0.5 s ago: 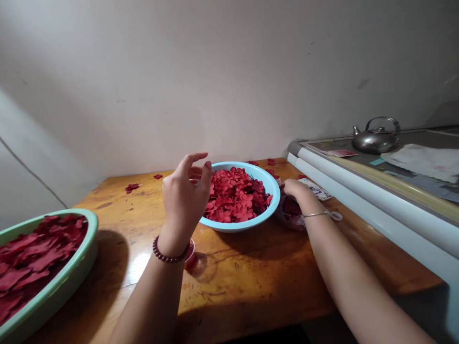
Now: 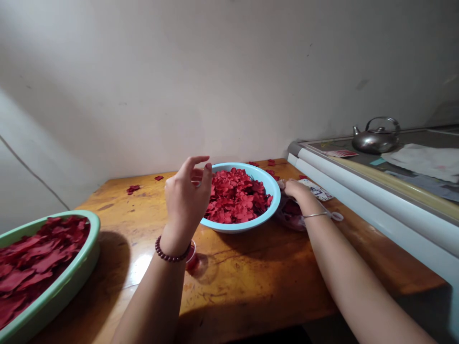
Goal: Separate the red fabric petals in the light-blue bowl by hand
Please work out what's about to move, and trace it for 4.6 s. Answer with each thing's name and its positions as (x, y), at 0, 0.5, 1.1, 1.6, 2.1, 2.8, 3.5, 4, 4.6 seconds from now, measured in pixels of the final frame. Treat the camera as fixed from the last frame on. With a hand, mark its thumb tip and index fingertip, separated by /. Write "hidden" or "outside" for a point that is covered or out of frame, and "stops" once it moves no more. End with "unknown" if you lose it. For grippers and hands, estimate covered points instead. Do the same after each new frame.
stack of red fabric petals: hidden (287, 176) (242, 177) (234, 176) (230, 178) (233, 177) (223, 171) (218, 168) hidden
left hand: (209, 165)/(209, 161) (210, 165)/(210, 162) (238, 179)/(236, 181) (225, 173)/(226, 178) (224, 175)/(217, 179) (229, 172)/(217, 179) (217, 168)/(220, 177) (216, 171)/(213, 180) (227, 175)/(224, 176)
right hand: (281, 189)/(281, 187) (284, 178)/(290, 183) (235, 186)/(245, 189) (236, 183)/(243, 187) (234, 191)/(231, 175) (234, 181)/(234, 177) (234, 179)/(239, 174) (286, 158)/(289, 157) (293, 190)/(287, 188)

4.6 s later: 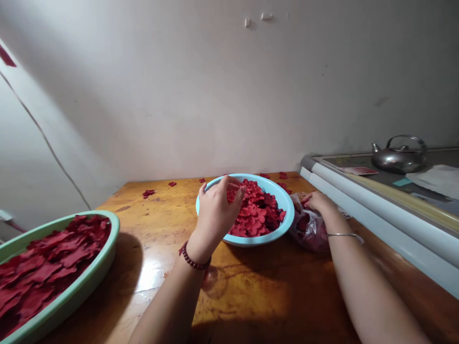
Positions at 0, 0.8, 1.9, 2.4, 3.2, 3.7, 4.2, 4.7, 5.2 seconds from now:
left hand: (243, 188)/(240, 188) (243, 193)/(246, 193) (255, 192)/(250, 191) (243, 182)/(248, 182) (251, 191)/(247, 190) (250, 192)/(244, 199) (244, 189)/(246, 188) (245, 188)/(246, 190) (252, 190)/(253, 190)

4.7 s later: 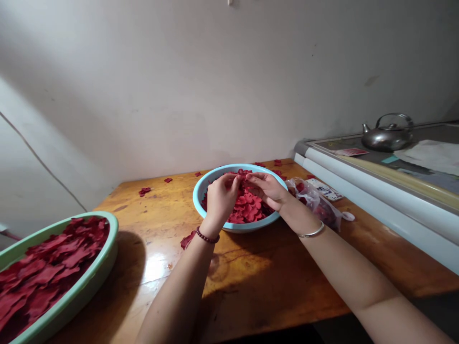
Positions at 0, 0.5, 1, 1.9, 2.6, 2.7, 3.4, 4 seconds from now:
stack of dark red fabric petals: (243, 177) (246, 175) (244, 175) (242, 172) (203, 160) (179, 153) (114, 146) (101, 145)
left hand: (239, 176)/(241, 179) (246, 177)/(247, 177) (244, 177)/(246, 179) (236, 169)/(237, 175) (197, 157)/(200, 159) (170, 152)/(180, 152) (99, 153)/(123, 143) (93, 154)/(106, 145)
right hand: (245, 179)/(246, 177) (249, 177)/(246, 176) (246, 177)/(245, 176) (250, 171)/(251, 169) (229, 194)/(229, 186) (221, 208)/(219, 201) (203, 253)/(203, 255) (196, 244)/(196, 246)

